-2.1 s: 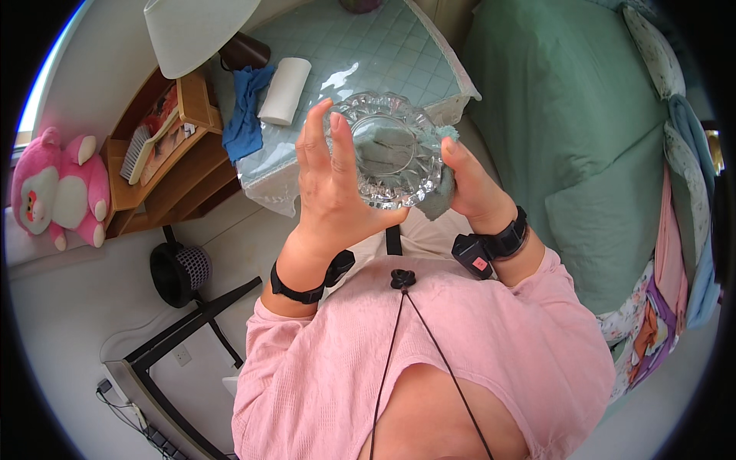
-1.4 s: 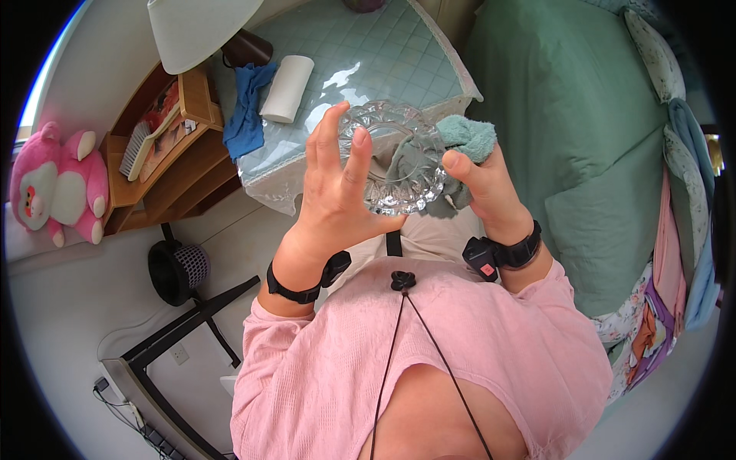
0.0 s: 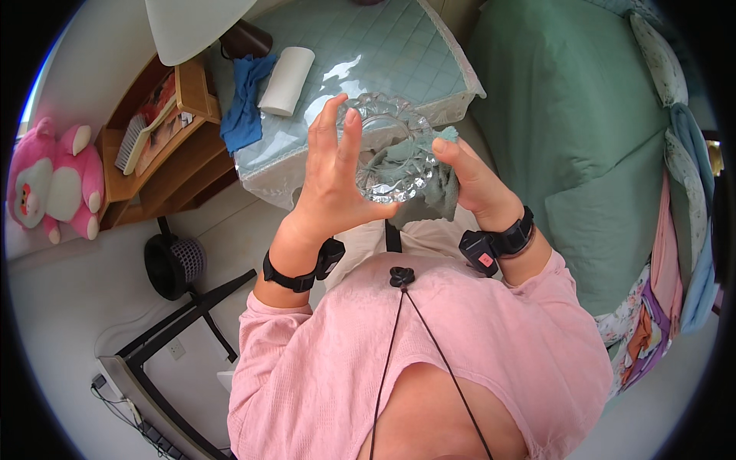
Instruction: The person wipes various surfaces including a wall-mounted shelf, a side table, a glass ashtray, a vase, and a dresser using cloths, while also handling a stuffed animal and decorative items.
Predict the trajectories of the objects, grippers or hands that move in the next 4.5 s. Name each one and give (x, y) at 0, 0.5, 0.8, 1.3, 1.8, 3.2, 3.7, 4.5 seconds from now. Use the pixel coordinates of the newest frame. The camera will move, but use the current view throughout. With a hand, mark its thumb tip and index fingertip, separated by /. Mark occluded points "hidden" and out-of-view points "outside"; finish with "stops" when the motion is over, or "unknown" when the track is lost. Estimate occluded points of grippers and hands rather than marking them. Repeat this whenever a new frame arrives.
clear glass ashtray: (386, 148) (406, 150) (393, 135) (357, 106) hidden (394, 155) (414, 130) (235, 118)
green cleaning cloth: (432, 170) (423, 118) (430, 112) (393, 147) (396, 136) (417, 115) (444, 161) (379, 39)
left hand: (393, 192)/(360, 105) (415, 205)/(357, 95) (398, 215)/(363, 89) (316, 149)/(380, 104) (342, 168)/(399, 126) (410, 207)/(396, 136) (423, 200)/(426, 132) (272, 128)/(251, 112)
right hand: (443, 140)/(404, 129) (446, 136)/(394, 109) (421, 176)/(387, 104) (349, 219)/(349, 155) (370, 228)/(353, 148) (439, 101)/(387, 93) (453, 96)/(398, 90) (381, 61)/(375, 49)

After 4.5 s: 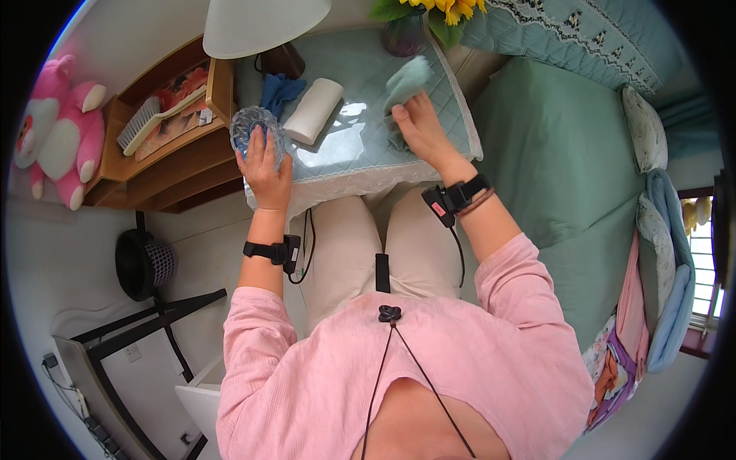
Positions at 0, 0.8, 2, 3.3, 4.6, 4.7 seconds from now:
clear glass ashtray: (255, 133) (269, 142) (268, 140) (332, 52) hidden hidden
green cleaning cloth: (405, 94) hidden (407, 81) (420, 113) (442, 104) (444, 107)
glass vase with sunflowers: (414, 21) (414, 21) (414, 21) (414, 21) (351, 40) (351, 40)
left hand: (287, 154)/(272, 133) (293, 169)/(285, 142) (289, 165)/(282, 137) (363, 66)/(353, 39) (360, 68)/(360, 50) (364, 72)/(364, 53)
right hand: (403, 115)/(398, 102) (326, 57)/(325, 47) (406, 102)/(406, 84) (434, 125)/(437, 110) (387, 142)/(406, 103) (390, 142)/(410, 102)

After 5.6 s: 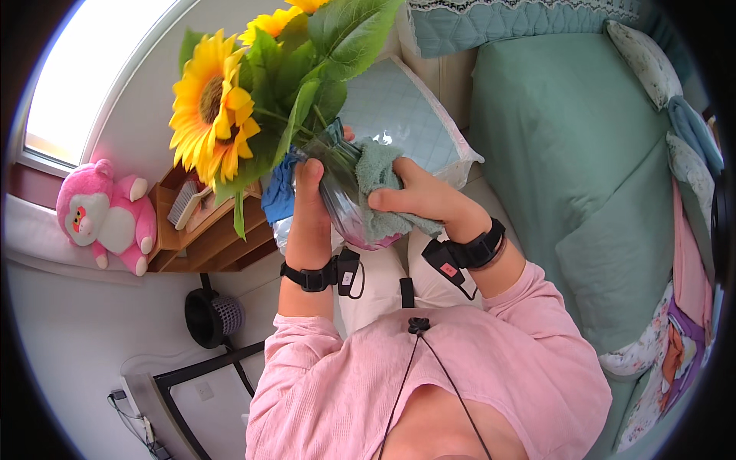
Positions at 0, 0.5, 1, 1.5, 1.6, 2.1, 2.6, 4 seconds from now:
green cleaning cloth: (383, 182) (394, 212) (397, 200) (408, 217) (428, 204) (427, 246) (410, 199) (399, 196)
glass vase with sunflowers: (305, 132) (324, 144) (315, 141) (312, 148) (317, 148) (322, 157) (322, 144) (319, 153)
left hand: (314, 166)/(342, 137) (333, 158)/(333, 138) (313, 154)/(342, 135) (308, 160)/(341, 136) (310, 160)/(340, 135) (320, 196)/(355, 140) (335, 182)/(348, 147) (340, 173)/(359, 151)
right hand: (369, 196)/(361, 170) (369, 181)/(368, 161) (369, 230)/(363, 198) (370, 234)/(373, 198) (373, 239)/(378, 191) (429, 190)/(390, 188) (388, 244)/(389, 210) (381, 247)/(379, 212)

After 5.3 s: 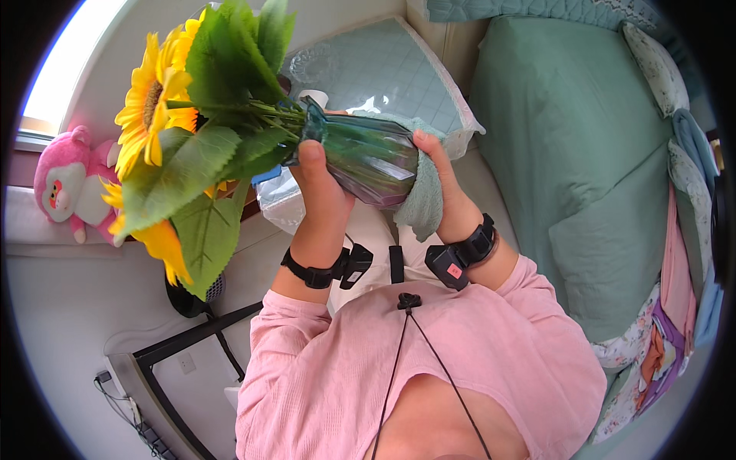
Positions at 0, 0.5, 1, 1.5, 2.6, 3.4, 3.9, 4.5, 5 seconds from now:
green cleaning cloth: (422, 186) (399, 164) (419, 99) (430, 102) (422, 102) (346, 83) (279, 121) (296, 107) (308, 118)
glass vase with sunflowers: (287, 127) (278, 98) (355, 5) outside (357, 4) stops
table lamp with white shade and brown base: (242, 63) (242, 63) (242, 63) (242, 63) (243, 59) (167, 110) (184, 110) (181, 93) (207, 83)
left hand: (309, 148)/(332, 116) (324, 84)/(312, 75) (382, 14)/(350, 2) (390, 9)/(377, 0) (259, 49)/(242, 52) (181, 99)/(187, 89) (191, 103)/(212, 94) (193, 91)/(212, 82) (213, 85)/(227, 75)
right hand: (425, 130)/(376, 138) (418, 127)/(388, 132) (411, 124)/(418, 101) (415, 131)/(420, 104) (425, 121)/(431, 99) (376, 57)/(346, 57) (255, 93)/(273, 90) (273, 68)/(276, 84) (307, 78)/(295, 90)

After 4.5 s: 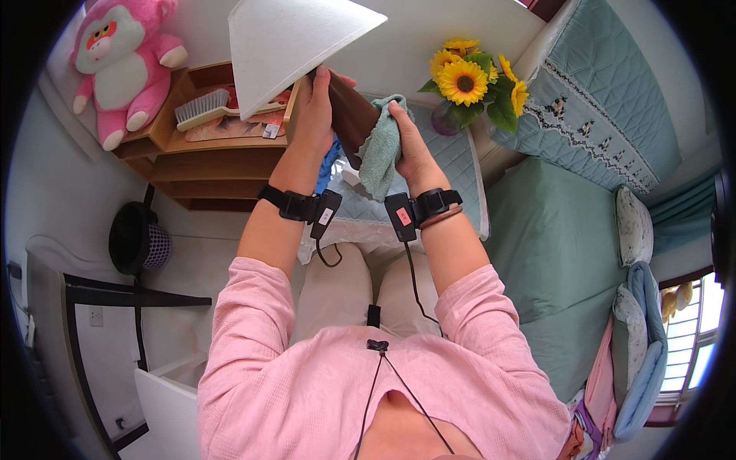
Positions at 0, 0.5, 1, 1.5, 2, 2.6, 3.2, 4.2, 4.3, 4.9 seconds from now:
green cleaning cloth: (381, 147) (376, 160) (364, 160) (374, 104) (370, 126) (418, 204) (418, 204) (416, 204) (415, 205) (416, 194)
table lamp with white shade and brown base: (308, 60) (329, 70) (360, 89) (343, 68) (321, 61) (344, 71) (348, 73) (357, 77) stops
blue cleaning cloth: (328, 164) (328, 164) (328, 164) (328, 164) (328, 164) (328, 164) (328, 164) (337, 151) (338, 147) (334, 165)
left hand: (324, 68)/(338, 75) (338, 78)/(348, 78) (352, 85)/(358, 78) (345, 69)/(341, 59) (330, 79)/(332, 56) (349, 69)/(350, 50) (356, 76)/(357, 59) (334, 171)/(335, 155) (323, 168)/(325, 154) (312, 187)/(309, 173)
right hand: (390, 105)/(374, 117) (398, 129)/(379, 131) (353, 120)/(355, 103) (354, 120)/(355, 103) (369, 144)/(357, 122) (430, 209)/(436, 185) (425, 209)/(432, 185) (425, 207)/(433, 185) (424, 207)/(432, 185) (413, 189)/(421, 174)

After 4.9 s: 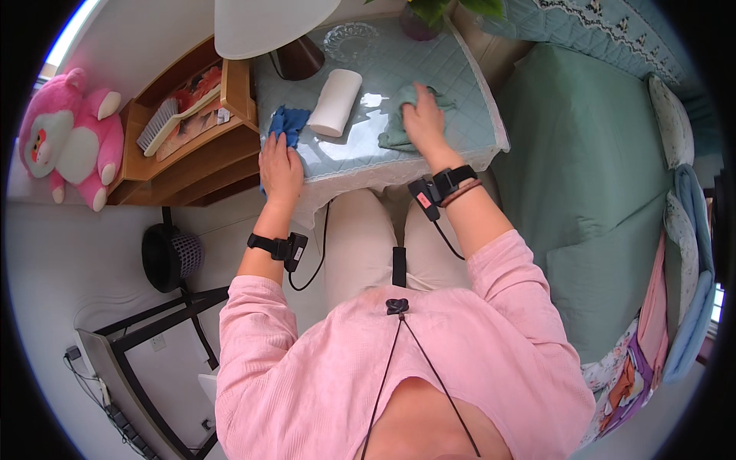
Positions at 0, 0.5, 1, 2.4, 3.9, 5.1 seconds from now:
green cleaning cloth: (408, 117) (478, 112) (483, 112) (463, 113) (517, 230) (477, 208)
blue cleaning cloth: (285, 129) (286, 130) (284, 130) (294, 139) (327, 143) (308, 139)
left hand: (291, 150)/(284, 136) (299, 151)/(285, 137) (294, 150)/(281, 136) (316, 96)/(280, 80) (345, 159)/(338, 121) (294, 198)/(272, 182)
right hand: (403, 114)/(409, 93) (457, 122)/(467, 96) (464, 127)/(475, 102) (447, 129)/(456, 104) (526, 220)/(522, 207) (471, 203)/(467, 196)

